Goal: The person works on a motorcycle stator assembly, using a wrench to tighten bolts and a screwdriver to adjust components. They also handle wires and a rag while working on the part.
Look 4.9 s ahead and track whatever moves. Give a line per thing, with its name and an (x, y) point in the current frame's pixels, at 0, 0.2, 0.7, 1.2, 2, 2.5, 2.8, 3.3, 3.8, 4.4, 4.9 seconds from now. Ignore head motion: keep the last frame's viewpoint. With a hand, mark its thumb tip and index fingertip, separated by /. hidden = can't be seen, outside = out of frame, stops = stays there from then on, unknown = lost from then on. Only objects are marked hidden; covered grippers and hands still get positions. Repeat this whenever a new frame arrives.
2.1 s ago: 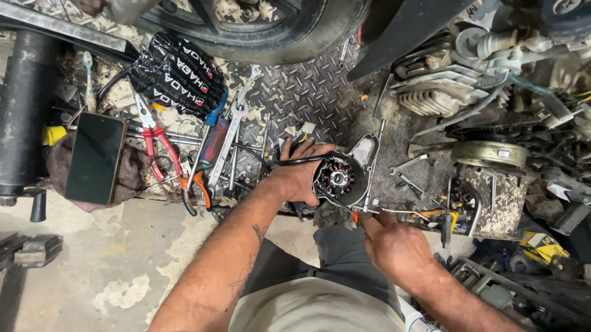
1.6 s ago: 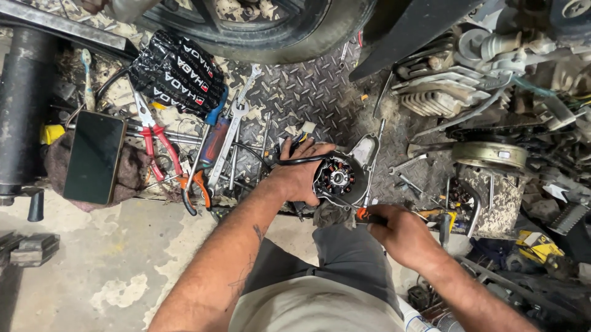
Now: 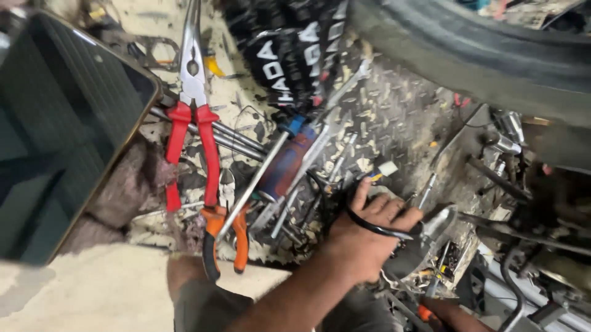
orange and black screwdriver: (424, 313) (399, 293) outside (419, 263) (431, 263) stops
stator assembly in metal cover with black cable: (406, 251) (384, 240) (412, 243) (454, 271) (430, 261) (435, 259) (424, 252) (404, 241) (386, 231) (397, 239) (421, 253)
left hand: (376, 258)/(416, 211) (352, 260)/(398, 208) (392, 278)/(388, 207) (460, 236)/(462, 217) (461, 243)/(458, 234) (455, 239)/(452, 233) (446, 232)/(444, 220) (433, 220)/(427, 207) (419, 215)/(409, 188) (411, 216)/(388, 204) (416, 225)/(412, 200)
right hand: (432, 314)/(425, 300) (410, 323)/(394, 283) outside/(423, 323) (402, 276)/(417, 261) (415, 275)/(403, 231) (440, 283)/(415, 230) (429, 271)/(407, 223) (404, 253)/(386, 213) (385, 240)/(367, 207) (390, 242)/(370, 205) (412, 248)/(393, 214)

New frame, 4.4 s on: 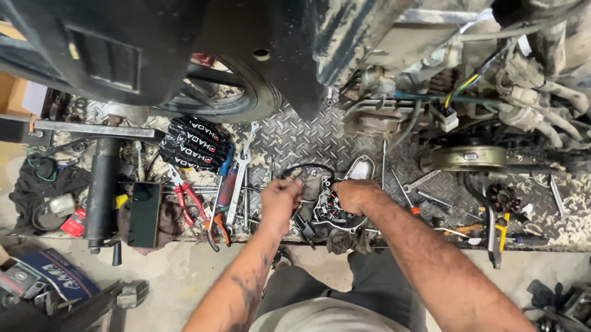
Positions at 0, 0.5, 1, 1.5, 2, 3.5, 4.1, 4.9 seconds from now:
stator assembly in metal cover with black cable: (340, 201) (341, 202) (334, 205) (334, 212) (335, 212) (339, 209) (339, 210) (343, 204)
left hand: (304, 181)/(295, 182) (285, 185)/(276, 174) (280, 197)/(267, 173) (289, 196)/(267, 167) (295, 195)/(273, 172) (301, 208)/(293, 189) (309, 200)/(307, 176) (333, 202)/(324, 179)
right hand: (351, 207)/(331, 188) (347, 202)/(336, 186) (316, 201)/(312, 184) (289, 192)/(284, 189) (295, 189)/(291, 187) (315, 173)/(314, 169) (327, 173)/(325, 166) (330, 154)/(332, 143)

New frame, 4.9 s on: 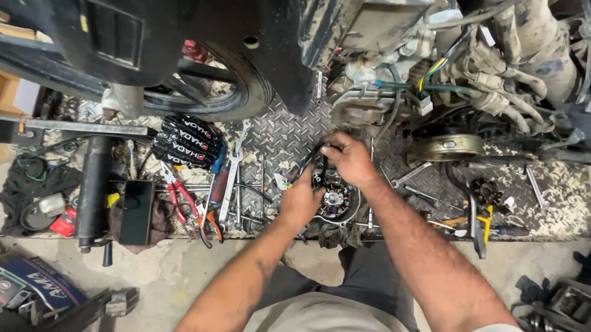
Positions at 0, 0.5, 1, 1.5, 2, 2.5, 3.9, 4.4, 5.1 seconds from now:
left hand: (325, 196)/(316, 175) (327, 179)/(322, 173) (331, 183)/(328, 176) (330, 170)/(325, 156) (326, 146)/(328, 139) (321, 144)/(323, 136) (328, 182)/(320, 173) stops
right hand: (321, 149)/(323, 139) (327, 148)/(325, 134) (332, 144)/(330, 137) (333, 147)/(332, 135) (326, 152)/(324, 141) (326, 170)/(329, 161) (323, 162)/(332, 164) (329, 174)/(330, 165) (328, 168)/(335, 167)

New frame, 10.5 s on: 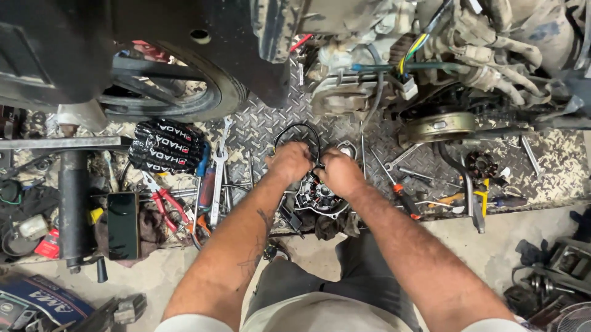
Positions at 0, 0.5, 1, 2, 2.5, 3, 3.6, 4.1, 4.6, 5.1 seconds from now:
left hand: (307, 166)/(312, 164) (314, 165)/(310, 162) (313, 166)/(306, 162) (314, 175)/(304, 154) (308, 181)/(297, 159) (303, 246)/(297, 225) (343, 234)/(334, 237) (331, 246)/(332, 245) (322, 250)/(322, 247) (320, 244)/(314, 242)
right hand: (317, 174)/(321, 165) (311, 174)/(321, 167) (323, 185)/(325, 169) outside (425, 255)/(427, 249) (358, 240)/(365, 226) (341, 256)/(342, 252) (351, 258)/(351, 255) (356, 268)/(354, 258) (345, 251)/(344, 238)

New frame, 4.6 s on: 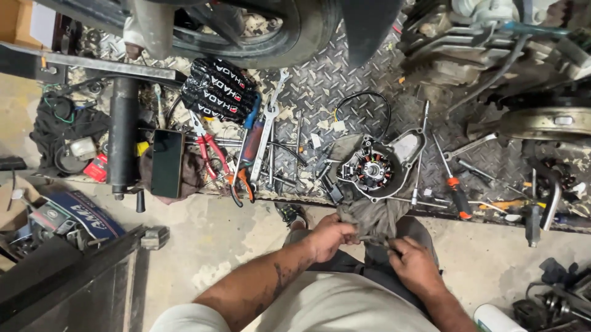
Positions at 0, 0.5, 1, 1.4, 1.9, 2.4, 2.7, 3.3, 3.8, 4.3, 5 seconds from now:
orange and black screwdriver: (452, 182) (452, 182) (452, 182) (452, 179) (487, 248) (471, 296) (499, 245) (510, 196) (526, 194) (519, 196) (526, 207)
dirty gray rag: (374, 217) (366, 213) (363, 210) (356, 209) (368, 208) (378, 210) stops
left hand: (358, 228)/(358, 224) (356, 221)/(350, 218) (337, 217)/(336, 213) (319, 210)/(314, 204) (324, 205)/(314, 209) (308, 209)/(307, 205) (298, 213)/(294, 206) (351, 243)/(342, 233) (369, 250)/(364, 243) (349, 245)/(344, 237) (405, 222)/(376, 167)
right hand: (388, 252)/(387, 242) (383, 234)/(383, 221) (452, 214)/(467, 204) (444, 191)/(456, 185) (475, 256)/(479, 255) (460, 300)/(463, 299) (489, 252)/(489, 256) (492, 205)/(507, 197) (477, 201)/(472, 206) (468, 199)/(473, 193) (408, 222)/(404, 210)

